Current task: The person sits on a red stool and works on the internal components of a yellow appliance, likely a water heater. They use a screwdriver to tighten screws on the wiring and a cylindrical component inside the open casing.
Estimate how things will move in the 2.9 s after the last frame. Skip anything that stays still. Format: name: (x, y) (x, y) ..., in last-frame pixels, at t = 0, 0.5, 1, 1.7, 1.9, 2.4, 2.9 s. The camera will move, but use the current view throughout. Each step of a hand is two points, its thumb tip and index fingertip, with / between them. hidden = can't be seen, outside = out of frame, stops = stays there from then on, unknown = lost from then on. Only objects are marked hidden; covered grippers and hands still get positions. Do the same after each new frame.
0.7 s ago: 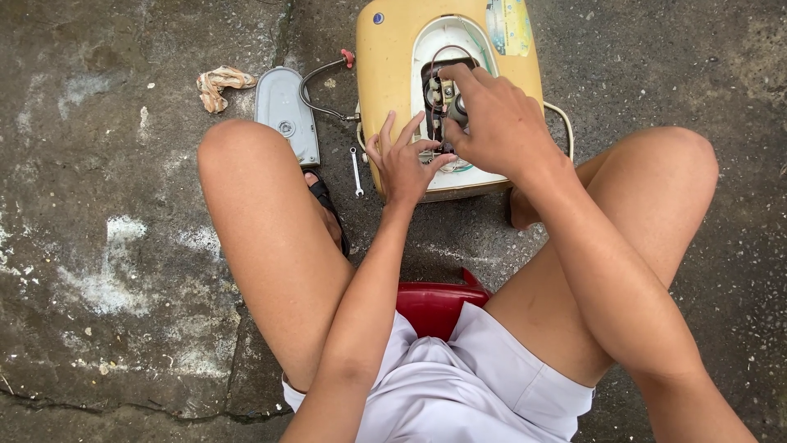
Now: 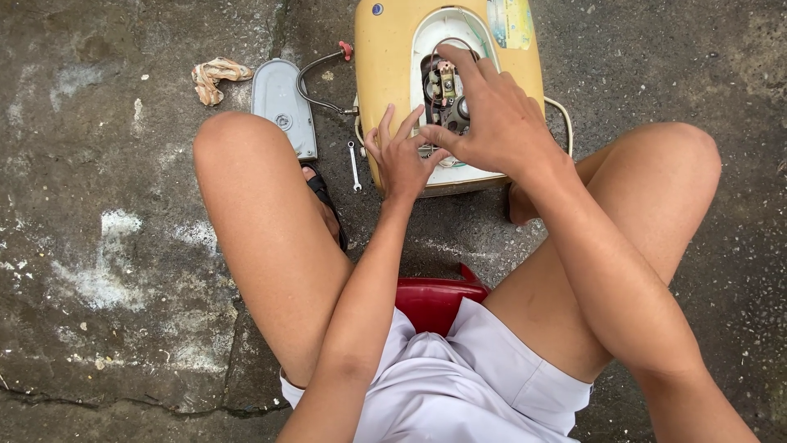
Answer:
screwdriver with silver-capped handle: (462, 111) (464, 108) (455, 111) (460, 99) (461, 100) (467, 98) (478, 83)
right hand: (426, 134)/(438, 53) (452, 119)/(457, 71) (440, 116)/(453, 79) (448, 112)/(452, 91) (450, 114)/(451, 92) (457, 112)/(454, 93) (464, 93)/(468, 76)

